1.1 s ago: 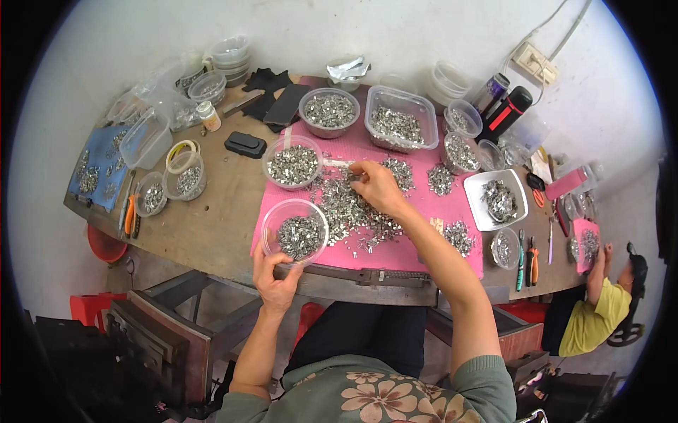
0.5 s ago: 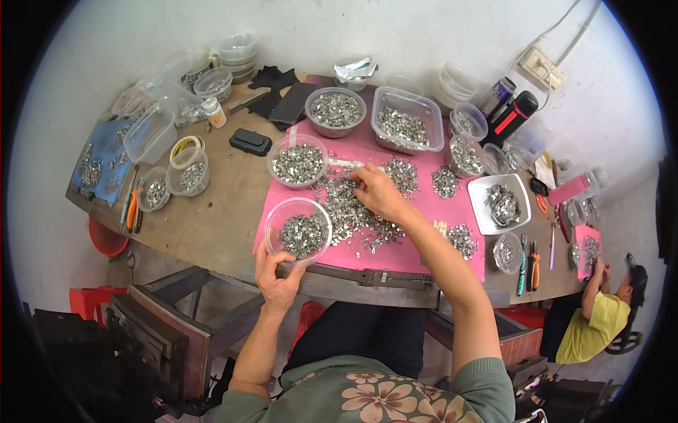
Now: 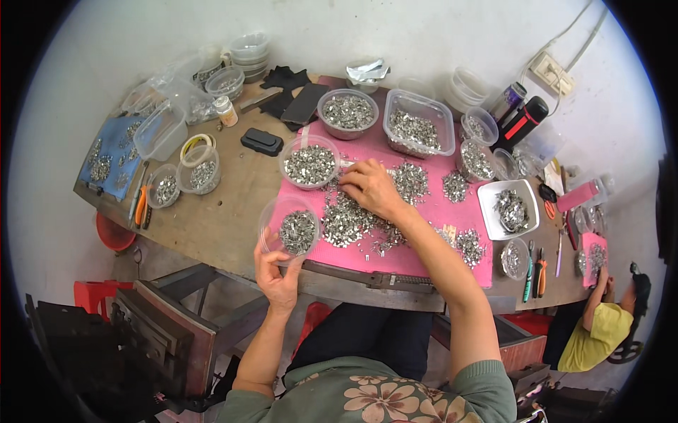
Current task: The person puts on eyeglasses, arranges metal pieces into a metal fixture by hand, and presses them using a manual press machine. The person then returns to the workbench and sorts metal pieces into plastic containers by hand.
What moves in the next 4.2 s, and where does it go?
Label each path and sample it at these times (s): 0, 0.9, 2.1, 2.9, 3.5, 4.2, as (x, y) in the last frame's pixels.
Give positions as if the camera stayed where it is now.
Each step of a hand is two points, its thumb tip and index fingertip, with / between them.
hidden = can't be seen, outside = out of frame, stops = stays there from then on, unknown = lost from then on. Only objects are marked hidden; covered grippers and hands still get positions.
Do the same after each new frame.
right hand: (344, 191)/(342, 184) (342, 190)/(337, 180) (292, 197)/(303, 207) (387, 202)/(376, 187) (333, 218)/(330, 206) (344, 199)/(342, 193)

